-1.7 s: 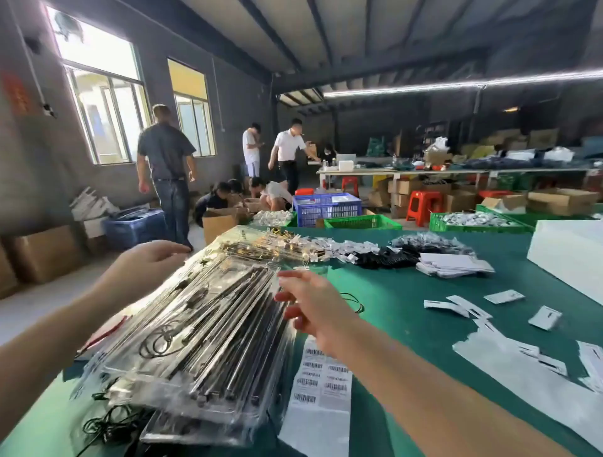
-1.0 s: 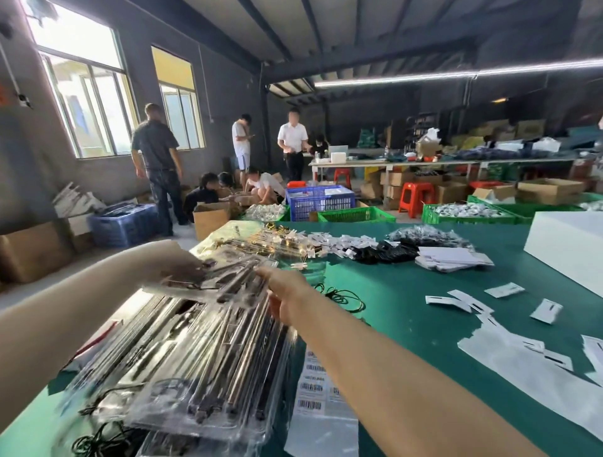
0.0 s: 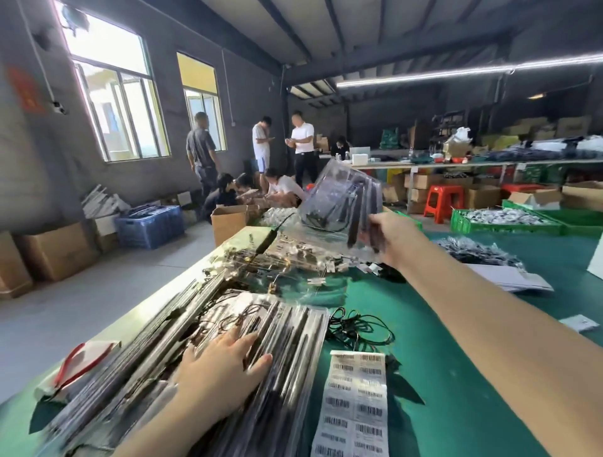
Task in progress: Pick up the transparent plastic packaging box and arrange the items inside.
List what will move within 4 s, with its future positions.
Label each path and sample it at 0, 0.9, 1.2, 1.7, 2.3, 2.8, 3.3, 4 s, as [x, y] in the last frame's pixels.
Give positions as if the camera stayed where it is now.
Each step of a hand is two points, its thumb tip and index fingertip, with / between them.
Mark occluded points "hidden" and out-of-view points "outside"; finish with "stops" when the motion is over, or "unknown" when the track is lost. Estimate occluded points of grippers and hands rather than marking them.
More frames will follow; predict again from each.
clear plastic tray with black rods: [334, 212] [436, 286] [410, 283] outside outside [487, 441] outside outside
black cable with inline switch: [316, 219] [349, 283] [327, 228] [469, 400] outside outside [582, 404] [510, 404]
left hand: [272, 351]/[258, 322] [274, 277]/[267, 281] [294, 149]/[303, 142] [412, 352]/[430, 326] [444, 441]/[433, 436] outside outside outside
right hand: [365, 220]/[358, 216] [464, 297]/[471, 294] [442, 290]/[430, 291] outside outside/[592, 411] [597, 446]/[584, 453] [590, 418]/[588, 426] [538, 400]/[540, 416]

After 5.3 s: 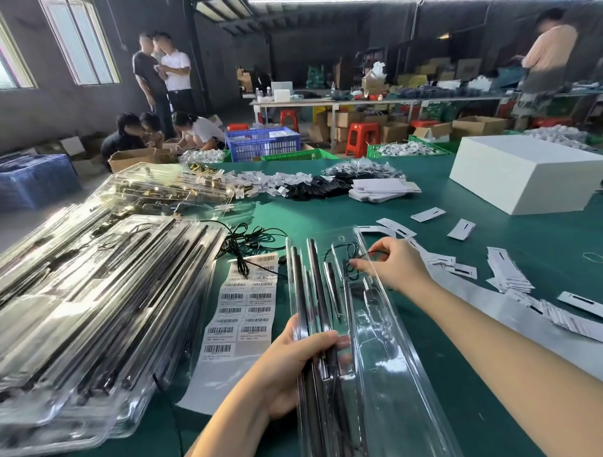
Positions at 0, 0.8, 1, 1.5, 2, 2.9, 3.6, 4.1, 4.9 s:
clear plastic tray with black rods: [351, 344] [346, 338] [346, 333] [343, 341] [338, 330] [310, 259] [338, 207] stops
clear plastic tray with metal rods: [99, 287] [99, 287] [99, 287] [99, 287] [99, 287] [99, 287] [99, 287] [99, 287] [30, 305]
black cable with inline switch: [347, 264] [342, 240] [354, 247] [371, 231] [363, 227] [350, 75] [342, 238] [329, 240] [329, 240]
left hand: [345, 349]/[321, 322] [331, 329]/[318, 318] [327, 323]/[327, 317] [328, 332]/[313, 318] [322, 324]/[308, 309] [287, 232]/[288, 233] [263, 193]/[258, 192] [18, 310]/outside [14, 284]/[29, 254]
right hand: [349, 259]/[370, 254] [379, 302]/[362, 289] [356, 282]/[351, 284] [383, 232]/[382, 246] [361, 241]/[352, 241] [368, 50]/[357, 72] [354, 208]/[353, 219] [154, 293]/[153, 277] [60, 284]/[107, 292]

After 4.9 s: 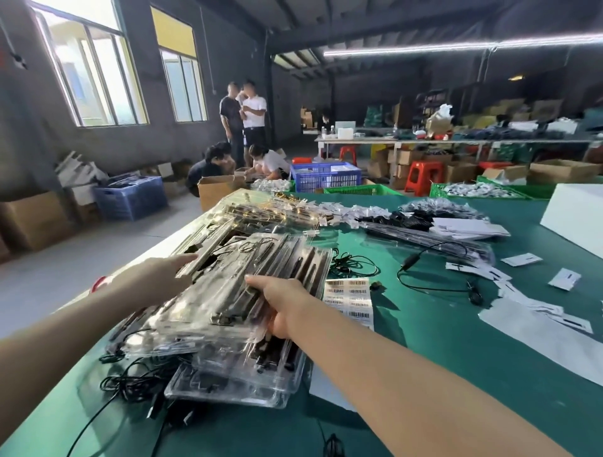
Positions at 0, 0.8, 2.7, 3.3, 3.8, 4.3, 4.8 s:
clear plastic tray with black rods: [188, 253] [208, 247] hidden [200, 210] [186, 239] [170, 273] [437, 225]
clear plastic tray with metal rods: [231, 289] [267, 280] [264, 289] [257, 277] stops
black USB cable: hidden hidden hidden hidden hidden [10, 330] [314, 310]
left hand: [188, 275]/[196, 254] [213, 231]/[209, 240] unknown
right hand: [237, 278]/[254, 290] [281, 267]/[284, 278] [270, 283]/[276, 292] [195, 246]/[206, 258] unknown

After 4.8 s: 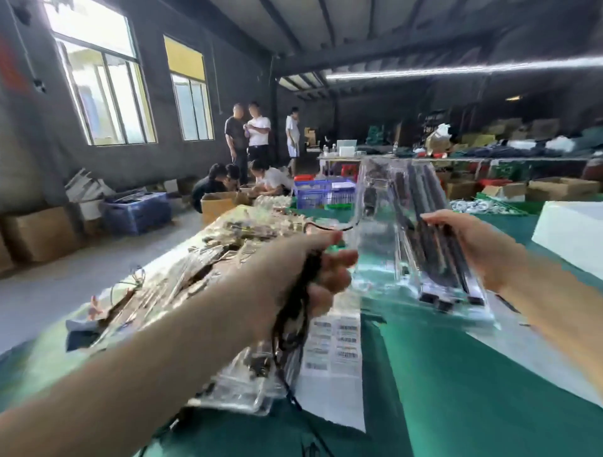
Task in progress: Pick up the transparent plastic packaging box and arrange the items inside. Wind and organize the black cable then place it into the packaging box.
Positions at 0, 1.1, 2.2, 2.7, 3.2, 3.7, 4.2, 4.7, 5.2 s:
clear plastic tray with black rods: [417, 240] [478, 290] [509, 265] [440, 344] [440, 352] [431, 355] stops
black USB cable: [294, 316] [466, 410] [568, 410] outside [524, 368] [590, 350] [489, 301] [465, 357] [477, 375]
left hand: [350, 247]/[354, 262] [460, 287]/[455, 290] [493, 299]/[509, 314] [426, 342]/[429, 346] [483, 351]/[474, 316] [514, 366]/[488, 311] [495, 297]/[484, 310] [448, 314]/[462, 324] [469, 317]/[477, 333]
right hand: [417, 220]/[412, 235] [547, 310]/[511, 311] [542, 309]/[541, 294] [518, 363]/[499, 311] [533, 398]/[520, 349] [598, 370]/[599, 386] [548, 289]/[542, 292] [481, 385]/[473, 368] [518, 392]/[516, 365]

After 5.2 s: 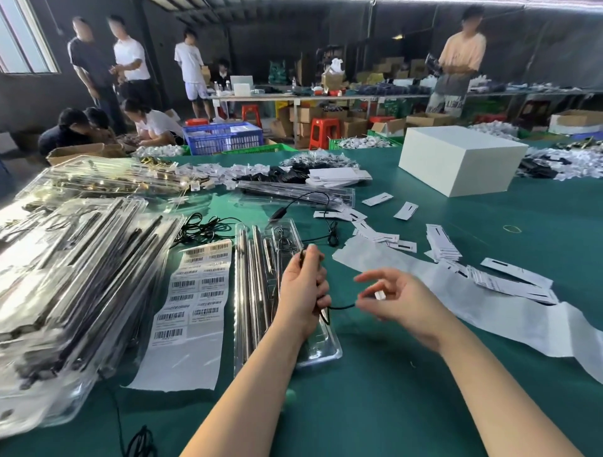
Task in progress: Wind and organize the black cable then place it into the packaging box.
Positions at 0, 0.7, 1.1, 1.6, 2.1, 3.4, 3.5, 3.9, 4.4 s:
black USB cable: [322, 300] [355, 262] [372, 272] [402, 270] [342, 273] [344, 275] [342, 285] [326, 308] hidden
left hand: [315, 245]/[323, 260] [359, 250]/[356, 253] [366, 243]/[358, 244] [353, 288]/[356, 287] [324, 261]/[335, 255] [350, 360]/[321, 328] [341, 347]/[317, 333] [309, 327]/[300, 326] [296, 336]/[289, 340]
right hand: [354, 306]/[353, 282] [370, 261]/[360, 253] [359, 260]/[352, 281] [414, 247]/[402, 264] [338, 272]/[340, 288] [340, 264]/[330, 284] [339, 263]/[330, 284] [317, 280]/[311, 302] [299, 292]/[315, 289]

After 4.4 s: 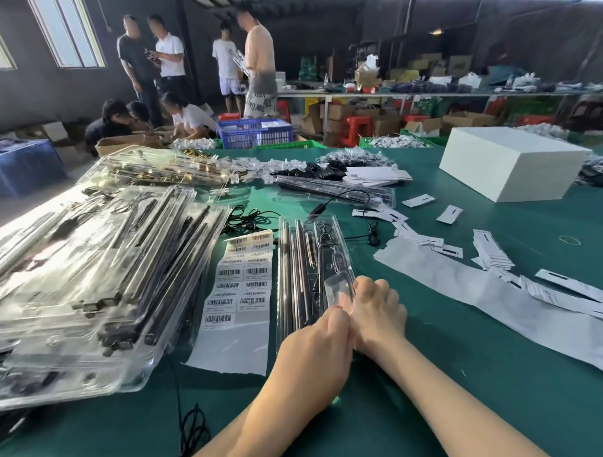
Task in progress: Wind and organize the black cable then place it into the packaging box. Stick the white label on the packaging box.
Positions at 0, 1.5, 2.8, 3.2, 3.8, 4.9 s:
small white label: hidden [549, 275] [433, 288] [393, 332] [387, 328] [344, 293]
left hand: [345, 332]/[338, 336] [352, 334]/[353, 300] [330, 337]/[344, 314] [337, 338]/[338, 309] stops
right hand: [343, 289]/[357, 287] [555, 272]/[567, 295] [425, 281]/[429, 284] [377, 338]/[369, 333] [367, 331]/[358, 333] [347, 297]/[337, 282]

